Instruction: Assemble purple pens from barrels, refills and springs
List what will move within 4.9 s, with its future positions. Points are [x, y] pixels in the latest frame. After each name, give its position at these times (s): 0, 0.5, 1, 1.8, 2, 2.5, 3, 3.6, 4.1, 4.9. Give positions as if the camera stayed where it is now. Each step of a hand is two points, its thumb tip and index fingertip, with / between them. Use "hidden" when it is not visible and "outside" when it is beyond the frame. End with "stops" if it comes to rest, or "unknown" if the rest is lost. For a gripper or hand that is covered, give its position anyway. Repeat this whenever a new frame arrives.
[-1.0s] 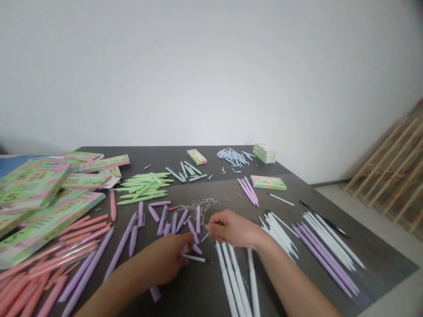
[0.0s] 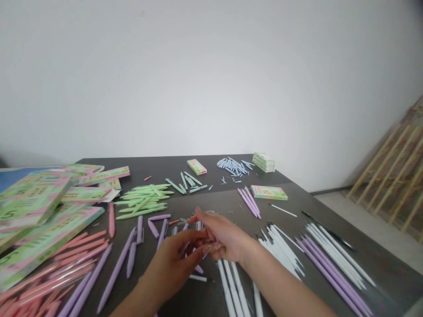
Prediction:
purple pen upper barrel: [185, 258] [182, 274] [179, 292] [184, 288] [185, 288] [176, 286] [171, 271] [168, 267] [170, 272] [168, 263]
small purple pen plunger: [213, 258] [216, 259] [221, 229] [204, 227] [199, 227] [186, 242] [195, 230] [189, 223] [191, 224] [194, 228]
left hand: [211, 246]/[211, 243] [207, 261]/[206, 262] [206, 235]/[201, 248] unknown
right hand: [196, 208]/[191, 223] [190, 222]/[191, 249] [216, 213]/[218, 208] [199, 232]/[187, 233] [193, 230]/[190, 229] [190, 233]/[184, 238] [201, 221]/[198, 222] [201, 232]/[190, 229] [201, 230]/[191, 228] [199, 228]/[196, 230]

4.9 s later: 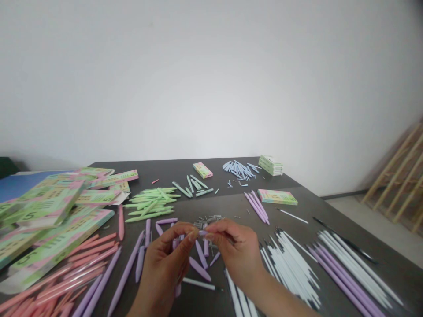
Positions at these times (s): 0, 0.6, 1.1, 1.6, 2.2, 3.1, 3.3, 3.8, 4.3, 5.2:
purple pen upper barrel: [177, 269] [174, 251] [176, 251] [178, 257] [177, 264] [174, 256] hidden hidden hidden hidden
left hand: [195, 232]/[195, 236] [200, 235]/[196, 235] [199, 236]/[198, 235] [198, 236]/[197, 235] [195, 232]/[194, 235] [195, 238]/[196, 249] [195, 240]/[197, 245] [193, 242]/[197, 244] [194, 243]/[198, 244] [195, 245]/[200, 245]
right hand: [208, 234]/[205, 236] [206, 231]/[205, 234] [207, 226]/[209, 242] [209, 223]/[207, 248] [205, 235]/[202, 231] [212, 236]/[206, 237] [211, 236]/[206, 237] [210, 236]/[206, 238] [209, 236]/[206, 241] [212, 230]/[216, 260]

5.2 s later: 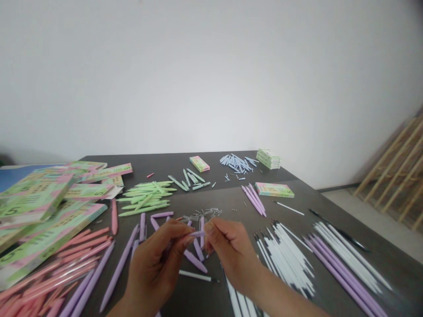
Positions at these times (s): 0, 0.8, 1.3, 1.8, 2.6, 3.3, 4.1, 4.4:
purple pen upper barrel: hidden [170, 247] [172, 243] [171, 242] [169, 234] [170, 239] [170, 246] [171, 242]
small purple pen plunger: [198, 234] [199, 229] [199, 230] [204, 225] [207, 243] [210, 260] stops
small purple pen plunger: [209, 254] [209, 254] [209, 254] [209, 254] hidden hidden [207, 222] [201, 227]
left hand: [189, 239]/[194, 239] [194, 226]/[190, 241] [196, 229]/[191, 245] [194, 226]/[191, 241] [193, 221]/[185, 237] [196, 229]/[191, 241] [195, 224]/[189, 241] [197, 225]/[192, 238]
right hand: [207, 224]/[211, 254] [203, 233]/[192, 230] [202, 229]/[198, 232] [205, 225]/[202, 227] [210, 255]/[207, 256] [218, 247]/[216, 247] [214, 223]/[207, 223] [206, 227]/[200, 228]

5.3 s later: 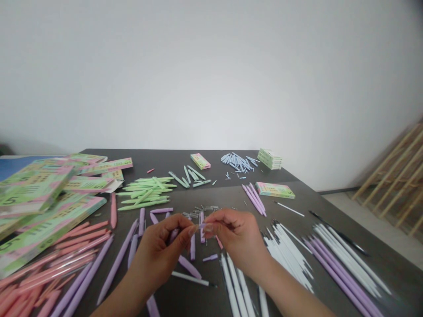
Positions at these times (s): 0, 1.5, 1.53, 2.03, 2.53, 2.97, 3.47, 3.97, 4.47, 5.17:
purple pen upper barrel: [172, 238] [173, 243] [173, 243] [175, 244] [149, 235] [145, 233] [144, 231] [142, 240] [141, 250] [139, 252]
small purple pen plunger: [202, 226] [203, 227] [203, 227] [203, 227] [204, 244] [202, 249] [206, 249] stops
left hand: [197, 227]/[193, 241] [198, 233]/[199, 239] [198, 233]/[199, 239] [199, 233]/[200, 237] [171, 203]/[169, 215] [163, 200]/[161, 209] [162, 197]/[160, 206] unknown
right hand: [207, 225]/[203, 229] [208, 218]/[213, 238] [208, 217]/[213, 238] [207, 217]/[211, 238] [210, 243]/[206, 243] [206, 251]/[204, 250] [233, 208]/[230, 212] [219, 213]/[214, 210] [187, 235]/[186, 230] [188, 236]/[180, 234]

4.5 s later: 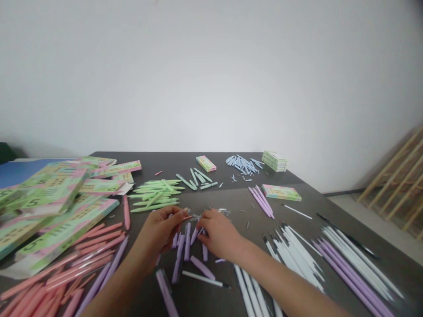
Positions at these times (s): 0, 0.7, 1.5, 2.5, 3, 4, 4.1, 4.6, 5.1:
purple pen upper barrel: [161, 249] [159, 251] [159, 251] [181, 262] [183, 263] [187, 245] [188, 244] [189, 242] [187, 264]
small purple pen plunger: hidden hidden hidden [218, 217] [213, 224] [213, 225] stops
left hand: [190, 208]/[185, 220] [186, 208]/[186, 218] [187, 208]/[185, 221] [206, 222]/[207, 236] [208, 221]/[206, 237] [212, 224]/[209, 238] [212, 224]/[209, 239] [211, 225]/[207, 243] [212, 224]/[205, 239]
right hand: [199, 236]/[197, 231] [200, 237]/[192, 234] [197, 227]/[193, 230] [224, 217]/[224, 213] [218, 227]/[215, 220] [216, 227]/[210, 228] [216, 227]/[210, 229] [217, 226]/[214, 239] [217, 229]/[209, 227]

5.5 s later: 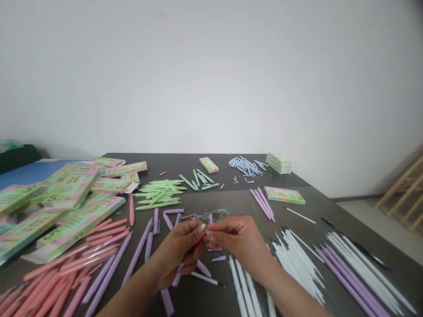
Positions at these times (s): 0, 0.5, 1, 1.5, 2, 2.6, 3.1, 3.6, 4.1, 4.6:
purple pen upper barrel: [181, 267] [183, 241] [188, 241] [189, 241] [197, 241] [194, 234] [185, 228] [184, 226] [187, 227] [190, 227]
white pen refill: [207, 279] [207, 279] [207, 279] [207, 279] [207, 279] [207, 279] [196, 283] [210, 245] [214, 233] [213, 233]
small purple pen plunger: [208, 230] [203, 238] [190, 252] [191, 254] hidden hidden hidden hidden hidden hidden
left hand: [209, 225]/[203, 242] [191, 219]/[190, 216] [188, 222]/[186, 216] [191, 221]/[190, 217] [199, 223]/[202, 221] [197, 222]/[198, 222] [190, 216]/[189, 217] [187, 215]/[185, 216] [187, 217]/[188, 216] [190, 218]/[192, 219]
right hand: [207, 237]/[204, 234] [205, 248]/[200, 245] [190, 268]/[182, 268] [192, 262]/[188, 262] [197, 251]/[192, 245] [209, 245]/[205, 238] [213, 285]/[208, 278] [226, 249]/[223, 256] [221, 236]/[215, 241] [222, 238]/[213, 243]

